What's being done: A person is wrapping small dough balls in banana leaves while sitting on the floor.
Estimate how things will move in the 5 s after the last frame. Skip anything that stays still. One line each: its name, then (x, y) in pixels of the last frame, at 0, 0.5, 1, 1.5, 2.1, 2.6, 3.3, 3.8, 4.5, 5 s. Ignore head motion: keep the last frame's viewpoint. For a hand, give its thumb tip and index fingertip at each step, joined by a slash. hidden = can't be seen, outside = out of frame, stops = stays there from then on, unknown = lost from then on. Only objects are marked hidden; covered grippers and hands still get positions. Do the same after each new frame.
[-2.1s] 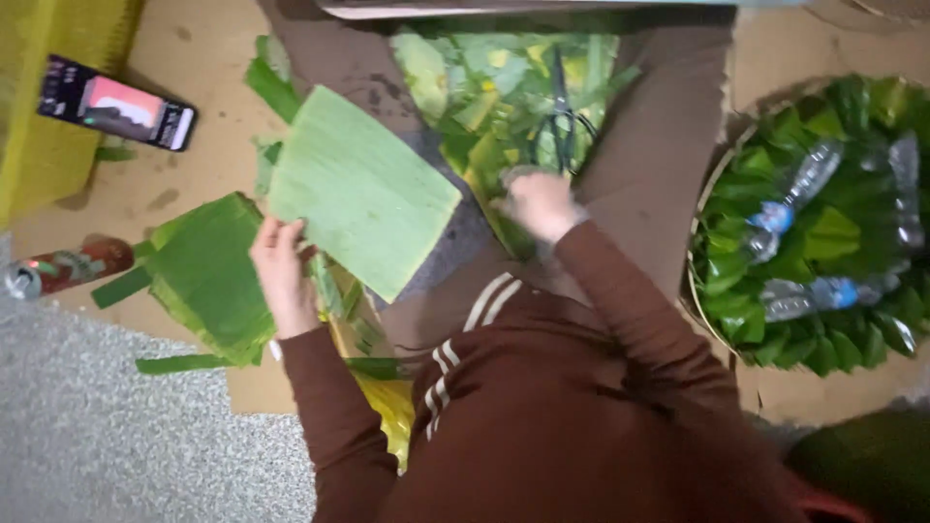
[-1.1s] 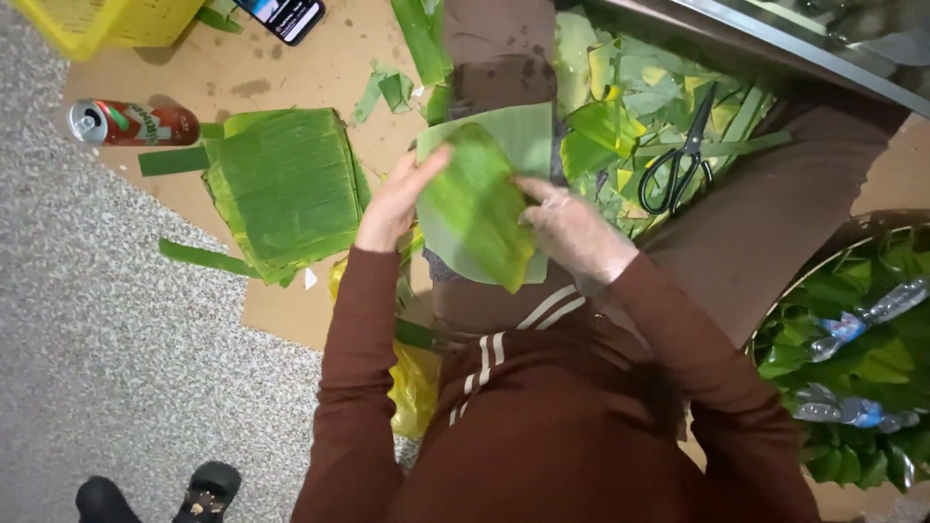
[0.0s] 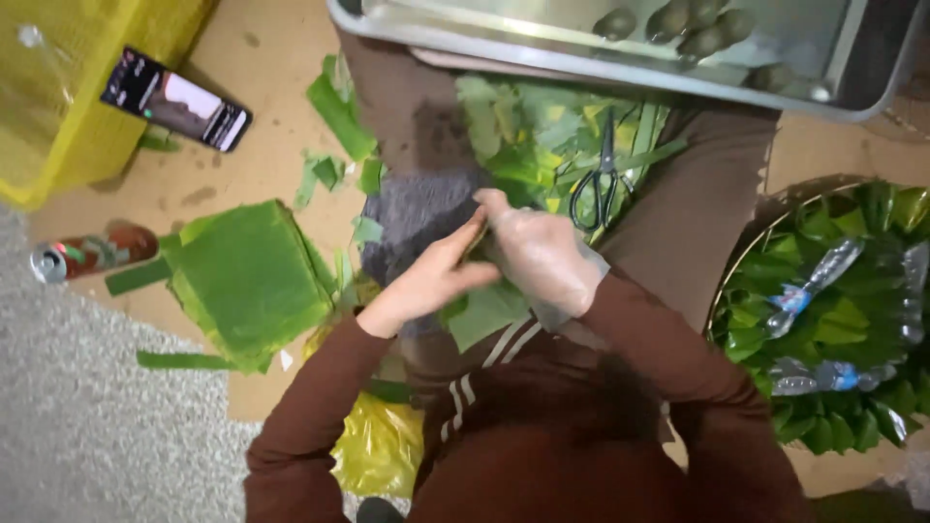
square banana leaf wrapper: (487, 302) (505, 154) (522, 156) (547, 165) (546, 202) (528, 232) (514, 269) (544, 271) (571, 270) (577, 278)
small yellow-green leaf piece: (460, 193) (475, 142) (485, 150) (518, 158) (519, 195) (506, 211) hidden hidden hidden hidden
dark green dough ball: hidden hidden hidden hidden (516, 196) (524, 226) hidden hidden hidden hidden
left hand: (494, 282)/(486, 225) (462, 163)/(466, 147) (475, 174)/(479, 156) (507, 181)/(505, 150) (500, 225)/(501, 179) (507, 261)/(510, 224) (531, 269)/(541, 253) (553, 305)/(538, 236) (563, 295)/(563, 239) (569, 300)/(582, 267)
right hand: (494, 226)/(490, 207) (626, 37)/(660, 16) outside (620, 6)/outside (578, 188)/(595, 138) (617, 254)/(604, 202) (558, 284)/(559, 284) (549, 283)/(553, 251) (541, 293)/(557, 264) (554, 266)/(567, 271)

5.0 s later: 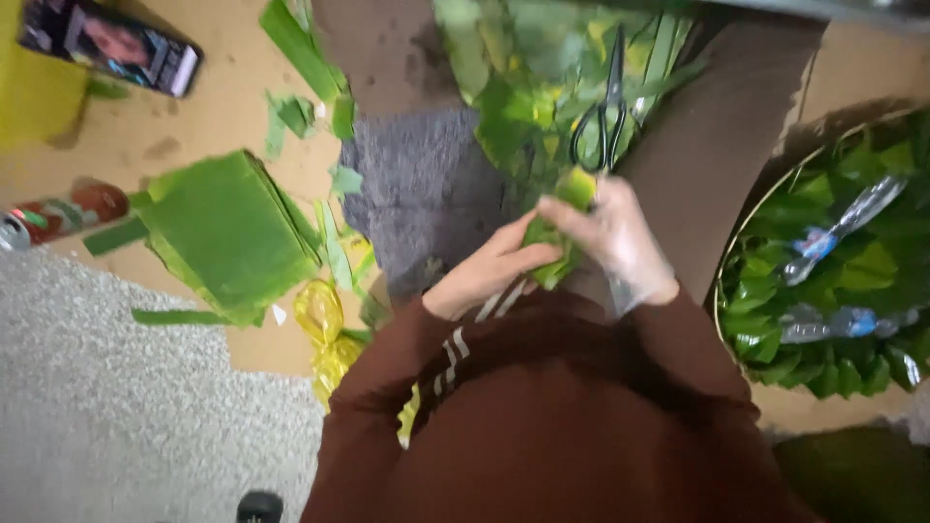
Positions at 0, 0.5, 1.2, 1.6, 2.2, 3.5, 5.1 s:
square banana leaf wrapper: (559, 225) (542, 194) (545, 227) (534, 217) (492, 179) (346, 163) (383, 165)
black-handled scissors: (610, 105) (610, 105) (610, 105) (610, 105) (613, 169) (564, 120) (564, 120)
left hand: (551, 249)/(568, 211) (552, 233)/(532, 182) (547, 225)/(550, 188) (542, 231)/(541, 195) (481, 197)/(479, 166) (344, 182)/(327, 145) (378, 183)/(369, 143)
right hand: (532, 213)/(547, 218) (543, 233)/(550, 231) (529, 259)/(537, 207) (552, 202)/(537, 194) (598, 172)/(611, 163) (416, 255)/(400, 235) unknown

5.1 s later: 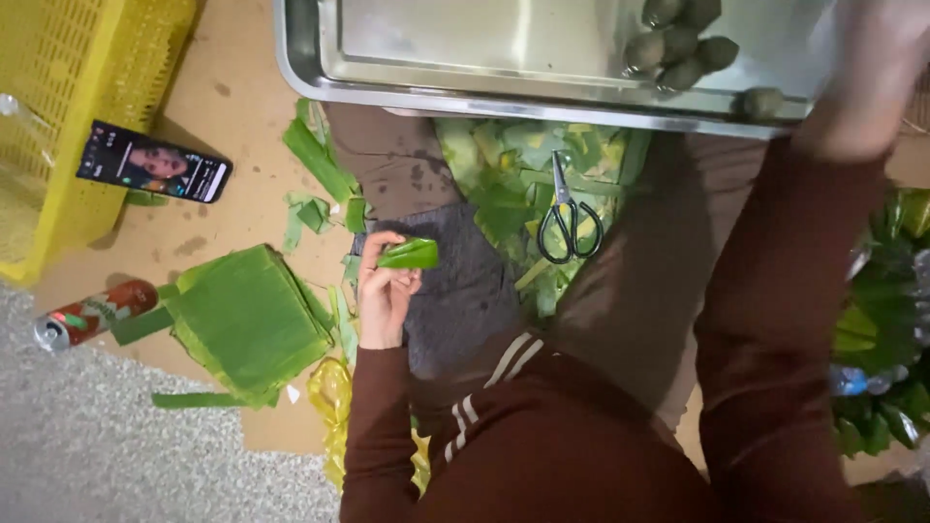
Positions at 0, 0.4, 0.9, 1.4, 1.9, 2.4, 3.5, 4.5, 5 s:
square banana leaf wrapper: (408, 256) (391, 232) (399, 220) (392, 217) (413, 222) (637, 262) (872, 355) (745, 309) hidden
clear plastic bottle with blue label: (807, 282) (807, 282) (807, 282) (788, 251) (848, 271) hidden outside stops
left hand: (405, 272)/(396, 237) (392, 252)/(372, 218) (395, 236)/(375, 209) (391, 239)/(371, 211) (410, 243)/(391, 216) (627, 275)/(626, 234) (858, 363)/(897, 337) (747, 336)/(751, 320) (772, 340)/(794, 323)

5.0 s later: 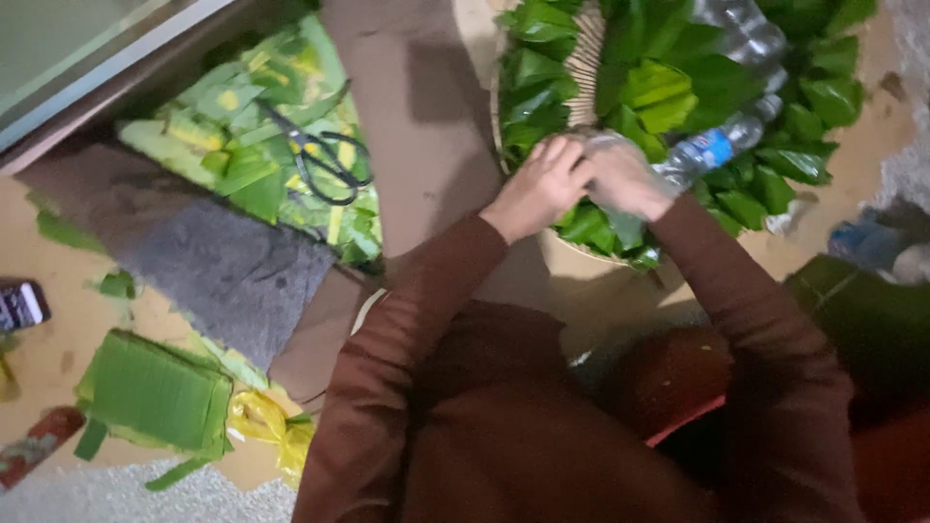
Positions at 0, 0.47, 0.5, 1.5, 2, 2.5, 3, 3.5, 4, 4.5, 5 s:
square banana leaf wrapper: (157, 394) (157, 394) (157, 394) (106, 430) (243, 331) (238, 313) (219, 312) (215, 311) (218, 305) (206, 312) (230, 338)
small yellow-green leaf piece: hidden hidden hidden hidden (188, 150) (211, 346) (224, 325) (220, 320) (220, 315) (222, 320) hidden
left hand: (585, 194)/(588, 168) (209, 292)/(190, 280) (200, 313)/(174, 302) (162, 425)/(145, 412) (168, 385)/(180, 360) (199, 338)/(201, 332) (206, 326)/(185, 318) (194, 333)/(177, 330) (205, 340)/(178, 322) (207, 327)/(193, 319) (200, 329)/(195, 316)
right hand: (584, 181)/(579, 184) (426, 170)/(395, 154) (387, 194)/(351, 175) (215, 225)/(222, 225) (221, 170)/(186, 134) (238, 353)/(230, 370) (245, 345)/(248, 349) (256, 331)/(226, 324) (253, 336)/(213, 323) (225, 310)/(191, 261) (254, 311)/(218, 314)

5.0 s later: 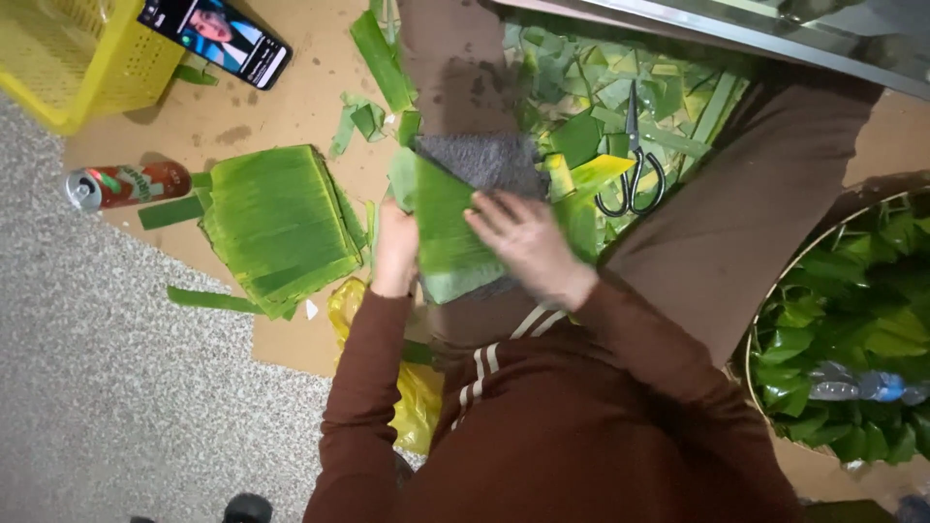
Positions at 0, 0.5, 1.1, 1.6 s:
square banana leaf wrapper: (458, 232) (547, 263) (578, 174) (563, 146)
small yellow-green leaf piece: hidden hidden (586, 149) (569, 125)
left hand: (436, 203)/(438, 189) (548, 241)/(558, 201) (551, 151)/(570, 129) (538, 143)/(545, 125)
right hand: (491, 228)/(476, 208) (602, 169)/(560, 131) outside outside

